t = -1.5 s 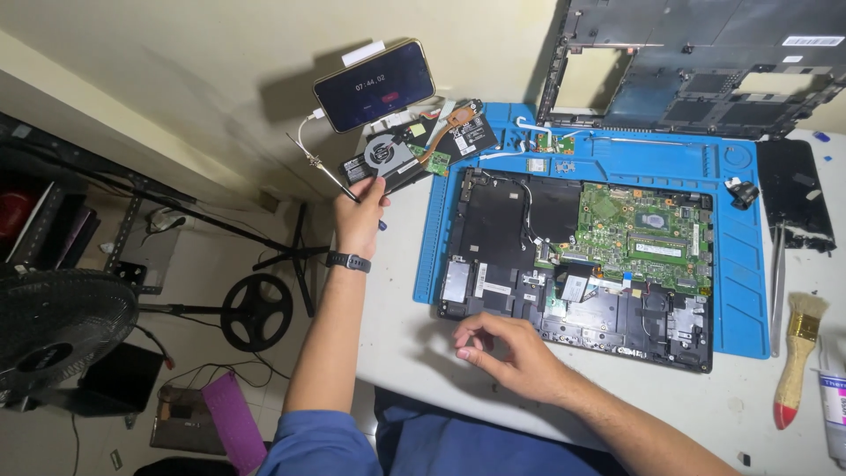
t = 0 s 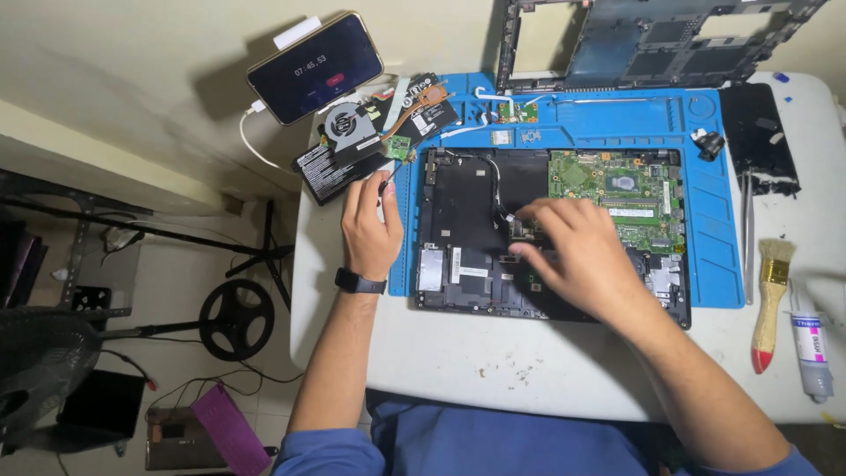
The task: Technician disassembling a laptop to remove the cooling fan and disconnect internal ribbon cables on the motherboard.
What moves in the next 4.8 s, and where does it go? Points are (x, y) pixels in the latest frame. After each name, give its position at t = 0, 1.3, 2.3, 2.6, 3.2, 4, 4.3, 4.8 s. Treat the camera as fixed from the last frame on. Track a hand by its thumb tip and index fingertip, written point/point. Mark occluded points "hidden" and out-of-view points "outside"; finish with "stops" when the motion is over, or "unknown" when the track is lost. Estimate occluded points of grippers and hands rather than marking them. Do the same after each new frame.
precision screwdriver with dark handle and blue cap: (383, 189) (376, 181) (385, 185) (383, 184) (416, 189) (499, 191) (506, 194) hidden
left hand: (390, 185)/(388, 171) (381, 184)/(377, 180) (390, 188)/(387, 184) (388, 189)/(383, 185) (439, 191)/(422, 186) (503, 182)/(502, 184) (511, 182)/(507, 185) (564, 188)/(549, 195)
right hand: (517, 247)/(520, 216) (526, 270)/(544, 258) (522, 267)/(514, 244) (523, 269)/(518, 245) (520, 294)/(541, 213) (520, 292)/(541, 220) (519, 292)/(541, 220) (520, 291)/(546, 225)

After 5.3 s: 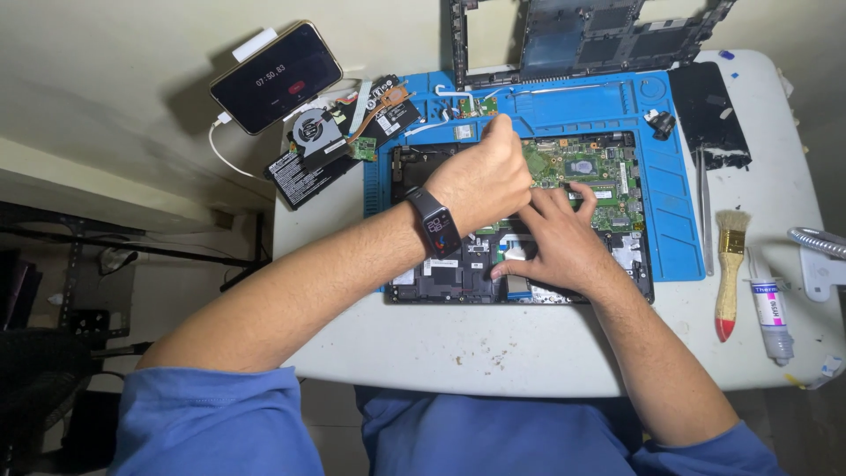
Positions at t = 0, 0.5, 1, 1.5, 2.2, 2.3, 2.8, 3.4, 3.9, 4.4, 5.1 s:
left hand: (498, 166)/(482, 180) (521, 169)/(508, 183) (518, 171)/(506, 180) (513, 168)/(496, 175) (520, 161)/(505, 175) (523, 166)/(508, 179) (536, 149)/(517, 166) (530, 170)/(517, 182) (529, 148)/(520, 157) (528, 153)/(521, 163) (533, 159)/(520, 168)

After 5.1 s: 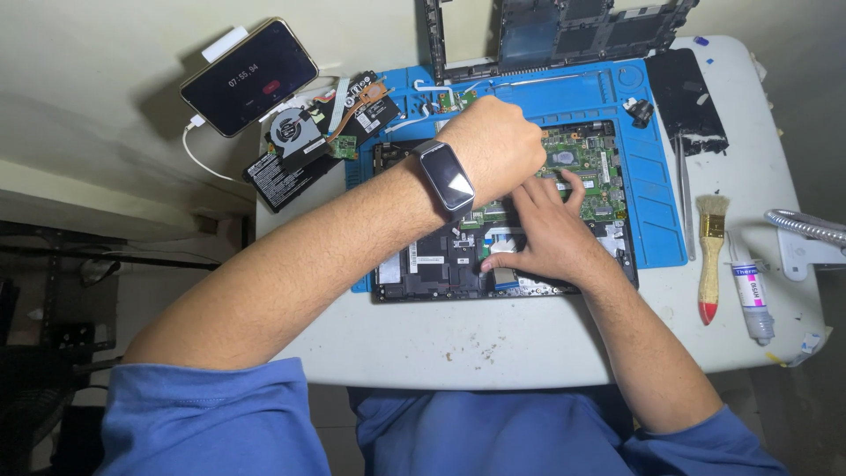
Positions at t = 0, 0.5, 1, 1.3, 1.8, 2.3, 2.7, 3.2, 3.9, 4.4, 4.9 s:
left hand: (515, 152)/(503, 161) (509, 150)/(499, 162) (517, 147)/(503, 159) (513, 151)/(501, 162) (509, 151)/(496, 171) (512, 153)/(498, 170) (508, 154)/(500, 171) (505, 153)/(500, 170) (510, 153)/(503, 161) (496, 148)/(495, 156) (485, 167)/(470, 157)

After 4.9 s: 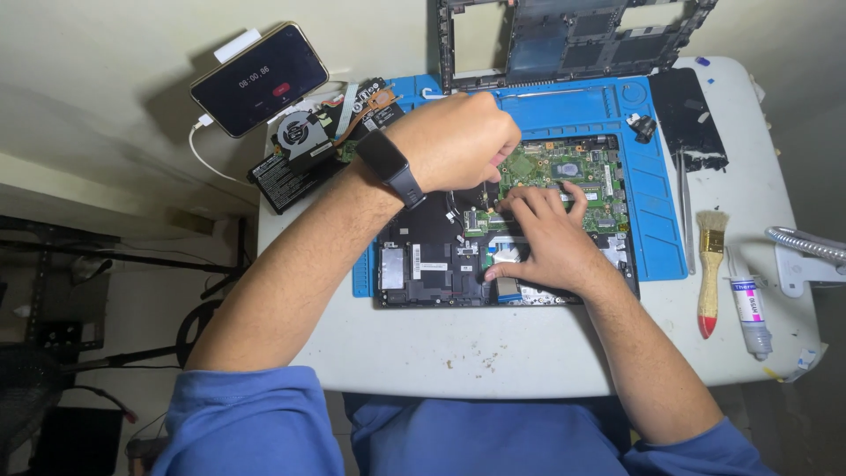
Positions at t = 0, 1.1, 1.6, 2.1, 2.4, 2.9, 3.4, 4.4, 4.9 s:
precision screwdriver with dark handle and blue cap: (484, 169) (413, 163) (433, 193) (440, 198) stops
left hand: (493, 177)/(480, 167) (417, 158)/(415, 156) (425, 190)/(423, 190) (437, 192)/(434, 194) (440, 194)/(437, 197) (439, 194)/(436, 197) (428, 188)/(426, 195) (431, 191)/(429, 196) (443, 206)/(436, 198)
right hand: (485, 285)/(504, 207) (493, 230)/(521, 180) (537, 185)/(533, 181) (518, 195)/(521, 190) (514, 198)/(518, 191) (513, 199)/(516, 194) stops

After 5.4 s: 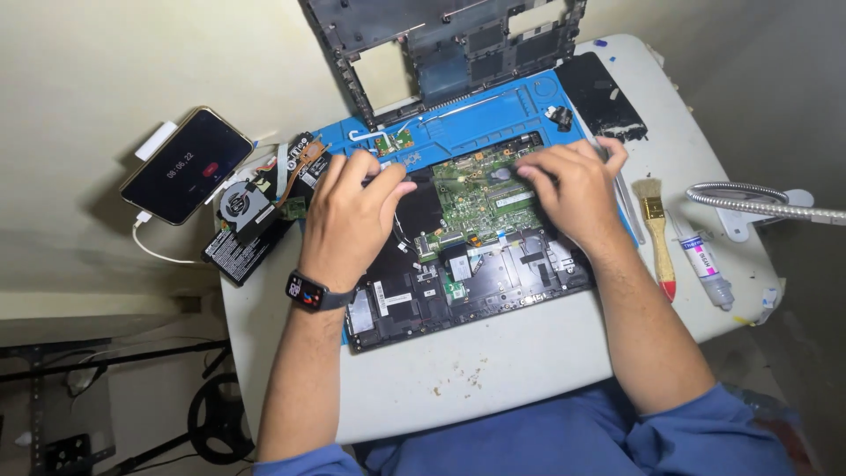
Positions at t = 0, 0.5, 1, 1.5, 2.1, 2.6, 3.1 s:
precision screwdriver with dark handle and blue cap: (400, 182) (457, 150) (504, 160) (509, 163) (525, 172) hidden hidden
left hand: (414, 183)/(399, 170) (458, 156)/(445, 139) (501, 170)/(499, 151) (506, 168)/(507, 147) (522, 167)/(529, 146) (595, 150)/(581, 167) (583, 167)/(571, 187)
right hand: (521, 168)/(521, 164) (582, 154)/(566, 158) (569, 170)/(544, 190) (566, 173)/(544, 195) (564, 173)/(546, 193) (570, 168)/(555, 179) (576, 170)/(561, 182)

